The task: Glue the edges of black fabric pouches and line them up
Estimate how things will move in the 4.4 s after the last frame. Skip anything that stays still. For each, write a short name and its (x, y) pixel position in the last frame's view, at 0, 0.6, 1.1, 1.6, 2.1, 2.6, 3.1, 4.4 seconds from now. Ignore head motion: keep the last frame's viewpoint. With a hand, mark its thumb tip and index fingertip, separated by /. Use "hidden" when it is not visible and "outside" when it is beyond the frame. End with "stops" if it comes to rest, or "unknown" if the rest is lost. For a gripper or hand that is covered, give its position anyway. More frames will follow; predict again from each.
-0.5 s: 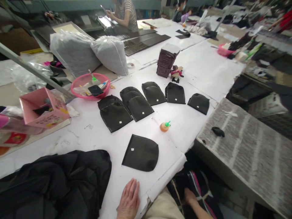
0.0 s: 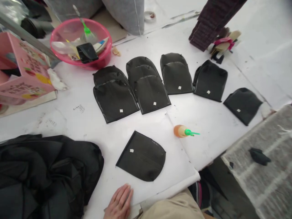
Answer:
amber glue bottle with green nozzle: (181, 131) (181, 131) (181, 131) (180, 126) (192, 163) (191, 170) (188, 168) (190, 167)
left hand: (126, 201)/(134, 191) (124, 198)/(132, 188) (124, 191)/(128, 181) (143, 161)/(142, 152) (149, 154)/(143, 148) (154, 157)/(153, 152) stops

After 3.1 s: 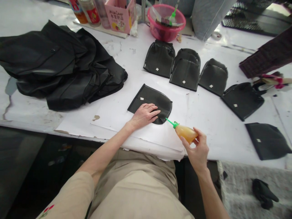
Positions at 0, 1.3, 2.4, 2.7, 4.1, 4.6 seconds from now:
amber glue bottle with green nozzle: (185, 133) (187, 134) (183, 137) (181, 137) (200, 142) (186, 136)
left hand: (157, 116)/(159, 112) (156, 116)/(160, 113) (156, 116)/(160, 113) (156, 116)/(160, 113) (163, 118)/(161, 112) (162, 118)/(161, 112)
right hand: (181, 137)/(193, 128) (182, 138)/(194, 130) (178, 141)/(188, 134) (177, 141)/(187, 134) (198, 144)/(206, 141) (180, 141)/(192, 134)

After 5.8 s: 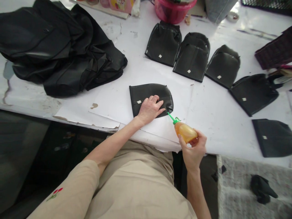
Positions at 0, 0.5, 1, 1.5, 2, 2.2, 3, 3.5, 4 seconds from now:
amber glue bottle with green nozzle: (185, 132) (178, 135) (166, 136) (158, 136) (165, 135) (188, 136) (259, 162) (256, 163) (247, 163)
black fabric pouch with white sticker: (151, 100) (150, 101) (149, 101) (148, 101) (148, 100) (152, 101) (187, 105) (272, 76) (261, 77)
left hand: (163, 109)/(162, 103) (162, 109)/(161, 104) (162, 108)/(161, 102) (136, 101)/(137, 95) (135, 101)/(133, 94) (134, 101)/(130, 101) (159, 102)/(160, 88) (224, 80)/(226, 68) (221, 88)/(220, 83)
right hand: (178, 135)/(192, 130) (172, 138)/(185, 132) (161, 140)/(172, 132) (154, 141)/(164, 132) (168, 134)/(166, 130) (196, 136)/(187, 128) (277, 170)/(251, 153) (275, 170)/(247, 153) (261, 168)/(241, 156)

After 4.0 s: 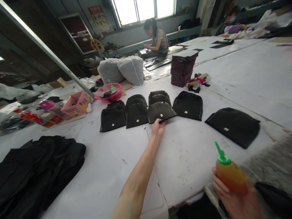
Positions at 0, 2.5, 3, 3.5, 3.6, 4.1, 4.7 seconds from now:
amber glue bottle with green nozzle: (231, 175) hidden hidden (155, 167) (154, 168) (157, 176) (168, 177)
black fabric pouch with white sticker: hidden outside outside outside (6, 216) (94, 211) (98, 204)
left hand: (162, 119)/(157, 118) (17, 188)/(15, 191) outside/(3, 206) outside (20, 207)/(25, 200) (91, 211)/(106, 202) (100, 169)/(102, 166)

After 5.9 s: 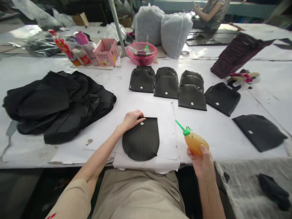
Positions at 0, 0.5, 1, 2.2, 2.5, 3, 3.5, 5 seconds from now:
amber glue bottle with green nozzle: (196, 143) (176, 127) (172, 123) (173, 125) (175, 129) (178, 138) (179, 143) (183, 160)
black fabric pouch with white sticker: (141, 139) (143, 135) (144, 134) (143, 134) (143, 133) (143, 133) stops
left hand: (144, 118)/(143, 117) (151, 129)/(150, 120) (151, 129)/(150, 119) (151, 129)/(150, 120) (151, 129)/(150, 119) (151, 129)/(150, 119) (149, 131)/(150, 123) (151, 145)/(153, 141)
right hand: (199, 143)/(195, 139) (172, 131)/(182, 125) (168, 125)/(176, 118) (169, 126)/(177, 120) (171, 132)/(179, 124) (174, 141)/(182, 132) (175, 147)/(183, 138) (180, 164)/(187, 154)

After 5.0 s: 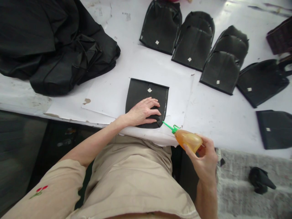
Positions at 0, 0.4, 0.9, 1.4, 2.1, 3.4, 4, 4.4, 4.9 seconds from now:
amber glue bottle with green nozzle: (188, 141) (186, 143) (184, 141) (189, 143) (187, 140) (186, 140) (181, 143) (181, 142) (178, 143)
left hand: (156, 119)/(159, 115) (155, 119)/(159, 115) (155, 119)/(159, 115) (156, 117)/(158, 113) (159, 113)/(159, 106) (160, 112)/(160, 106) (160, 112)/(160, 105) (155, 115)/(158, 106) (151, 118)/(154, 107)
right hand: (183, 144)/(194, 136) (181, 147)/(191, 138) (180, 145)/(190, 136) (186, 146)/(195, 137) (181, 144)/(195, 136) (178, 143)/(194, 137) (175, 146)/(189, 139) (175, 145)/(188, 138) (172, 147)/(186, 139)

